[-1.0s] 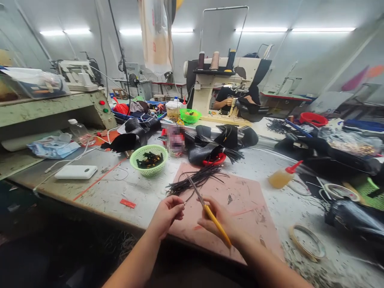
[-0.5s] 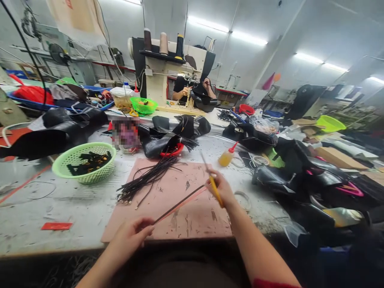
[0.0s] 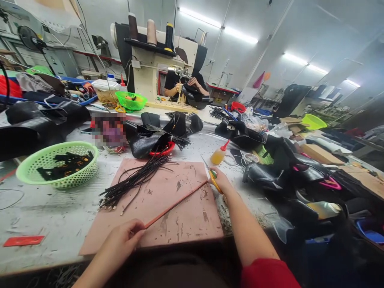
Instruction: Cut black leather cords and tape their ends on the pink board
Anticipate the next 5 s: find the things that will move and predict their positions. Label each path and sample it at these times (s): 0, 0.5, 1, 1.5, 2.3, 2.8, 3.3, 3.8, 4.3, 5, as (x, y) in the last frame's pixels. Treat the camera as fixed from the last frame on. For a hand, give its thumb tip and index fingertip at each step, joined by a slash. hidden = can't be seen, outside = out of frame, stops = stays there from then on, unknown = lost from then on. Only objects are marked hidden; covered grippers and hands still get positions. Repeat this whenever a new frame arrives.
yellow-handled scissors: (211, 176) (212, 179) (211, 180) (204, 161) (204, 164) stops
roll of masking tape: (227, 200) (227, 200) (227, 200) (225, 197) (222, 191) (193, 209) (204, 206) (198, 212) (201, 213) (203, 208)
long black leather cord: (176, 205) (179, 208) (178, 210) (166, 181) (171, 177) (178, 193) (174, 194) (175, 195) (173, 195) (184, 197)
left hand: (146, 230)/(146, 234) (138, 239)/(140, 243) (134, 244)/(138, 247) (147, 213)/(142, 214) (167, 197)/(162, 197) (175, 213)/(171, 215) (171, 210)/(166, 212) (172, 211)/(168, 215) (174, 214)/(172, 215) (177, 214)/(171, 214)
right hand: (210, 180)/(207, 170) (211, 183)/(209, 173) (211, 184)/(210, 174) (200, 162)/(205, 155) (218, 191)/(220, 194) (175, 210)/(180, 213) (179, 204)/(179, 204) (173, 211)/(178, 212) stops

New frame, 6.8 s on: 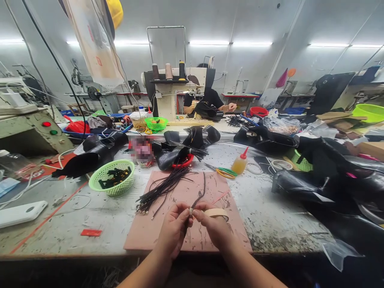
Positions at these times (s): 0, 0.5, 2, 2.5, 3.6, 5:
yellow-handled scissors: (221, 171) (221, 171) (221, 171) (221, 171) (175, 226) (184, 217)
roll of masking tape: (217, 214) (216, 211) hidden (256, 206) stops
long black leather cord: (198, 198) (204, 201) (169, 205) (189, 197) (147, 204) (178, 223)
left hand: (192, 210)/(187, 210) (194, 212)/(191, 215) (188, 209)/(184, 215) (175, 216)/(170, 222) (144, 206)/(142, 212) (177, 229)/(174, 230)
right hand: (193, 211)/(193, 212) (192, 209)/(195, 214) (246, 195)/(249, 200) (202, 176)/(202, 171) (173, 237)/(170, 229) (186, 220)/(178, 207)

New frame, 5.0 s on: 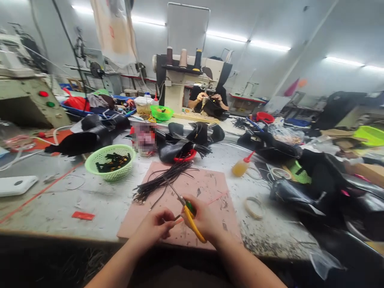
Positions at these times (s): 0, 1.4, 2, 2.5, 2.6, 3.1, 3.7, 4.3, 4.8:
yellow-handled scissors: (187, 212) (235, 189) (227, 169) (224, 171) stops
roll of masking tape: (254, 208) hidden hidden (257, 205) (253, 203) (221, 207) (225, 211) (220, 212) (222, 214)
long black leather cord: (178, 217) (198, 213) (186, 189) (187, 189) (188, 188) (201, 199) (194, 192) stops
left hand: (177, 222)/(172, 223) (163, 233)/(163, 237) (170, 211)/(166, 214) (172, 209)/(167, 211) (175, 206)/(170, 208) (200, 211)/(196, 212) (190, 206)/(185, 204) (192, 206)/(191, 207) (194, 207)/(189, 211)
right hand: (186, 214)/(179, 201) (233, 193)/(231, 181) (223, 171)/(228, 164) (241, 193)/(248, 193) (245, 200)/(253, 200) (205, 205)/(208, 206) (197, 204)/(195, 206) (193, 206)/(195, 206) (192, 207)/(190, 201)

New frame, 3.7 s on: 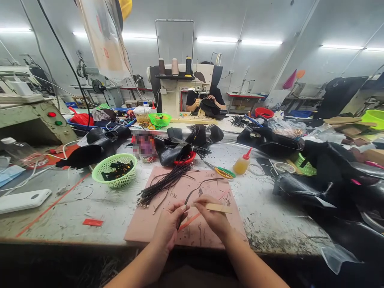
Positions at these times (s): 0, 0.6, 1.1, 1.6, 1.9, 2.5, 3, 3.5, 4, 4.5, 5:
yellow-handled scissors: (221, 171) (221, 171) (221, 171) (221, 171) (221, 171) (221, 171) (221, 171) (217, 173) (170, 212) (157, 221) (159, 223)
roll of masking tape: (218, 208) (213, 209) (214, 211) (209, 203) (209, 204) (210, 210) (255, 198) (257, 202) (259, 206) stops
long black leather cord: (192, 193) (194, 193) (192, 195) (204, 198) (204, 198) (201, 199) (159, 212) (145, 201) (132, 221) (130, 226) (126, 230)
left hand: (189, 207)/(185, 205) (191, 207)/(190, 207) (191, 206)/(188, 211) (190, 208)/(187, 212) (189, 210)/(189, 212) (191, 212)/(186, 219) (169, 199)/(168, 205) (146, 204)/(145, 209) (143, 200)/(143, 207) (141, 203)/(141, 208) (137, 207)/(136, 212)
right hand: (196, 204)/(194, 206) (191, 206)/(195, 206) (191, 207)/(189, 202) (188, 206)/(191, 207) (188, 208)/(185, 211) (193, 205)/(188, 207) (249, 194)/(253, 200) (221, 174)/(222, 168) (177, 224)/(173, 210) (161, 230)/(160, 223) (158, 231)/(161, 229)

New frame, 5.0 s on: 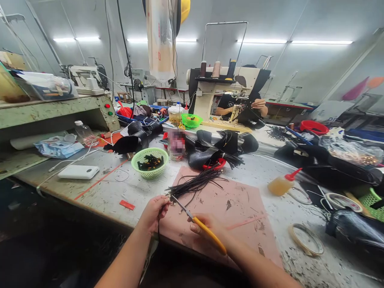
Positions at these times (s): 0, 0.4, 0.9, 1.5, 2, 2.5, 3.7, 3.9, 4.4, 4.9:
yellow-handled scissors: (197, 222) (219, 230) (287, 212) (284, 199) (280, 203) (281, 205) (281, 208) (284, 206) (260, 181) (271, 187)
roll of masking tape: (306, 239) (306, 239) (306, 239) hidden hidden hidden hidden hidden hidden (302, 222)
long black leather cord: (160, 218) (203, 241) (227, 222) (230, 220) (232, 223) (232, 226) (234, 227) (234, 227) (214, 203) (226, 192)
left hand: (171, 199)/(169, 203) (207, 243)/(200, 240) (203, 236)/(198, 239) (209, 235)/(201, 238) (200, 237)/(196, 242) (193, 240)/(193, 245) (193, 240)/(196, 246) (194, 240)/(195, 245) (200, 220)/(193, 220) (221, 206)/(213, 206)
right hand: (189, 228)/(189, 227) (206, 239)/(201, 217) (262, 217)/(257, 200) (273, 208)/(268, 194) (271, 211)/(267, 198) (271, 211)/(268, 199) (275, 215)/(271, 203) (277, 213)/(274, 200) (255, 180)/(258, 178) (285, 215)/(298, 221)

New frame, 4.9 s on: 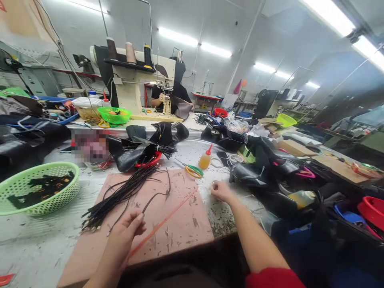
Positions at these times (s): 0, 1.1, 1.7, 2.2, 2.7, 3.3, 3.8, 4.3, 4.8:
roll of masking tape: (216, 191) (176, 223) (174, 224) (175, 222) (179, 226) (173, 226) (175, 225) (176, 216) (212, 188)
long black leather cord: (154, 196) (152, 204) (158, 208) (156, 205) (155, 206) (161, 211) (170, 204) (169, 214) (107, 241)
left hand: (147, 215)/(142, 218) (148, 221)/(147, 221) (155, 223)/(153, 228) (153, 226)/(155, 227) (153, 228)/(152, 231) (151, 229)/(148, 234) (153, 232)/(158, 227) (150, 231)/(146, 240) (120, 224)/(116, 233)
right hand: (208, 191)/(215, 190) (169, 218)/(155, 214) (155, 223)/(158, 214) (156, 222)/(163, 215) (152, 226)/(156, 226) (152, 227)/(153, 225) (153, 231)/(149, 231) (163, 211)/(157, 216) (203, 184)/(209, 190)

